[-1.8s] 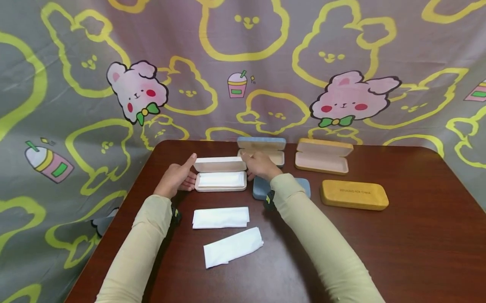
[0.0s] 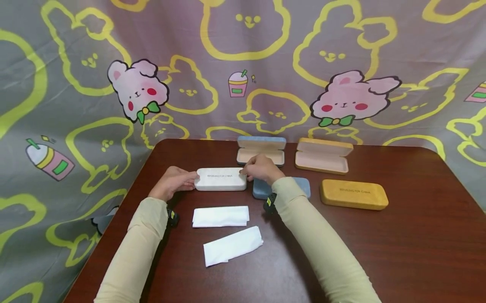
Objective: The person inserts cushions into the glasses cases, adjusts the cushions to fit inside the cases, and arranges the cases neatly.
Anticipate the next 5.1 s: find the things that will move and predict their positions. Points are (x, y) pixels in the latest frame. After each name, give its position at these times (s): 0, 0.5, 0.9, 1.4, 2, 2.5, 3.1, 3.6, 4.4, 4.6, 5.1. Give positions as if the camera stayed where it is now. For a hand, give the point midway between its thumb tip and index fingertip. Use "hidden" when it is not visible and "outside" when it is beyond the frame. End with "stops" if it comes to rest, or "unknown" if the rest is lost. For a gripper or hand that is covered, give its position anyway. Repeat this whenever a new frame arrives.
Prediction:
folded white tissue cushion: (220, 216) (220, 216) (220, 216) (220, 216) (220, 217) (220, 218) (220, 215) (223, 202) (241, 178) (246, 170) (254, 160)
left hand: (196, 177) (194, 182) (195, 193) (199, 212) (200, 219) (198, 218) (200, 214) (203, 202) (222, 175) (226, 167) (235, 157)
right hand: (241, 173) (240, 172) (241, 168) (238, 181) (239, 213) (244, 213) (243, 209) (243, 197) (263, 174) (269, 168) (274, 157)

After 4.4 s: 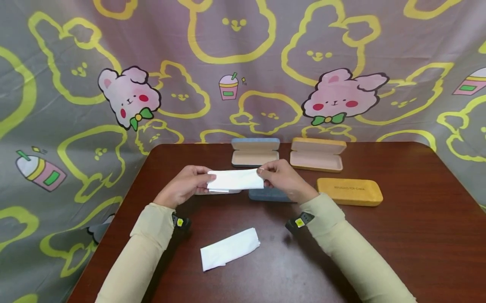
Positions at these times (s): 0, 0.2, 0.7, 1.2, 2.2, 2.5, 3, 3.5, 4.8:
folded white tissue cushion: (235, 180) (240, 172) (248, 161) (253, 156) (254, 158) stops
left hand: (216, 177) (220, 170) (229, 159) (235, 152) (237, 153) (237, 154) (236, 155) (230, 149) (234, 151)
right hand: (257, 175) (262, 169) (267, 158) (272, 153) (274, 155) (274, 156) (276, 153) (284, 149) (279, 151)

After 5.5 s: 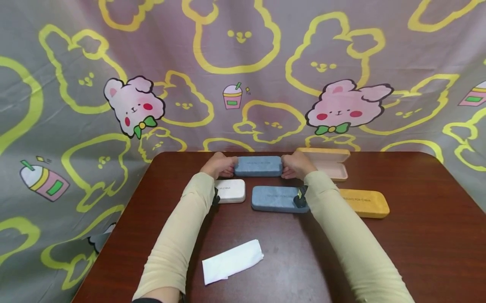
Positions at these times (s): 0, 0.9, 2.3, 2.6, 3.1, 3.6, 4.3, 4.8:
folded white tissue cushion: (232, 261) (232, 261) (232, 261) (232, 261) (234, 260) (234, 262) (235, 254) (249, 232)
left hand: (236, 165) (234, 166) (235, 242) (226, 257) (220, 264) (214, 268) (216, 262) (228, 234)
right hand: (283, 163) (282, 167) (259, 229) (258, 241) (254, 243) (257, 247) (262, 240) (274, 224)

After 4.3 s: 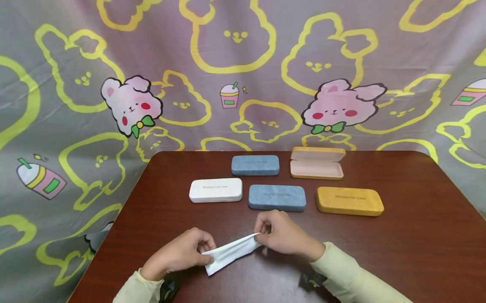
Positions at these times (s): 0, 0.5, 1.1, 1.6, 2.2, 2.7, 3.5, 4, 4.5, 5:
folded white tissue cushion: (232, 252) (246, 230) (271, 203) (290, 187) (310, 173) (318, 169) stops
left hand: (213, 260) (224, 232) (249, 203) (270, 186) (289, 172) (296, 166) (300, 166) (300, 163) (301, 165) (290, 160)
right hand: (258, 237) (270, 222) (296, 199) (316, 184) (334, 172) (340, 166) (341, 168) (341, 168) (341, 168) (346, 163)

